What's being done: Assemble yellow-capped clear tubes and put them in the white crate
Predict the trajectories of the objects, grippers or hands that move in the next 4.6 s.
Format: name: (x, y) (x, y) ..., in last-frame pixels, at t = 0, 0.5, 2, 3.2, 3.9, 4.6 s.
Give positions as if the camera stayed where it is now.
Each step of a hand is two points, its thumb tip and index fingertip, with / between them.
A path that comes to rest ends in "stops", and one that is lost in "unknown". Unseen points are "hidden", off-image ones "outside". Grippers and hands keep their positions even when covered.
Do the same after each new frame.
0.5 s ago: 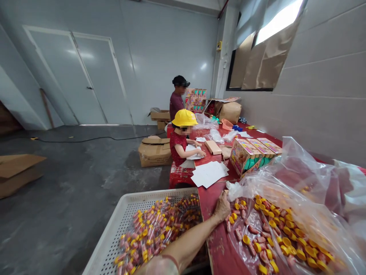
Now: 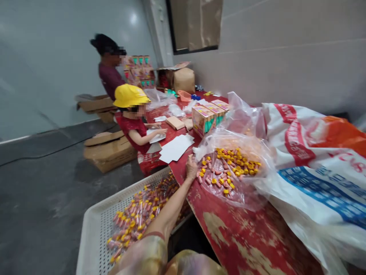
yellow cap with pink stem: hidden hidden hidden (281, 258) (274, 263) hidden
left hand: (194, 163)/(194, 155) (222, 163)/(224, 162) (231, 164)/(232, 162) (284, 266)/(276, 254) (267, 264)/(280, 266) (232, 225)/(240, 216)

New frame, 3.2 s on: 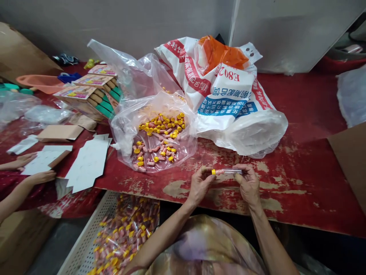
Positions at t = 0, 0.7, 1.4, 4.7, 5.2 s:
clear tube: (232, 172) (220, 180) hidden hidden hidden
left hand: (216, 175)/(213, 171) (211, 181)/(217, 175) (183, 181)/(184, 170) unknown
right hand: (235, 174)/(238, 168) (216, 179)/(215, 177) (221, 175)/(219, 180) unknown

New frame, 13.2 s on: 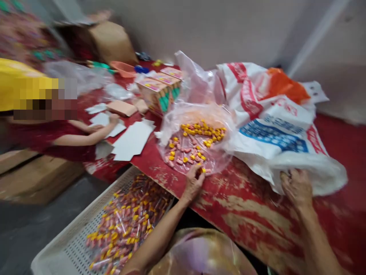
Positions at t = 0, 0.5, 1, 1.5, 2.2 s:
yellow cap with pink stem: (204, 170) (234, 198) (233, 202) (245, 207) (229, 197)
left hand: (205, 173)/(206, 169) (234, 201)/(230, 193) (231, 206)/(240, 203) (220, 200)/(226, 191) (222, 196)/(226, 193)
right hand: (281, 171)/(282, 166) (246, 210)/(241, 198) (238, 206)/(236, 203) (252, 210)/(251, 215) (235, 206)/(232, 197)

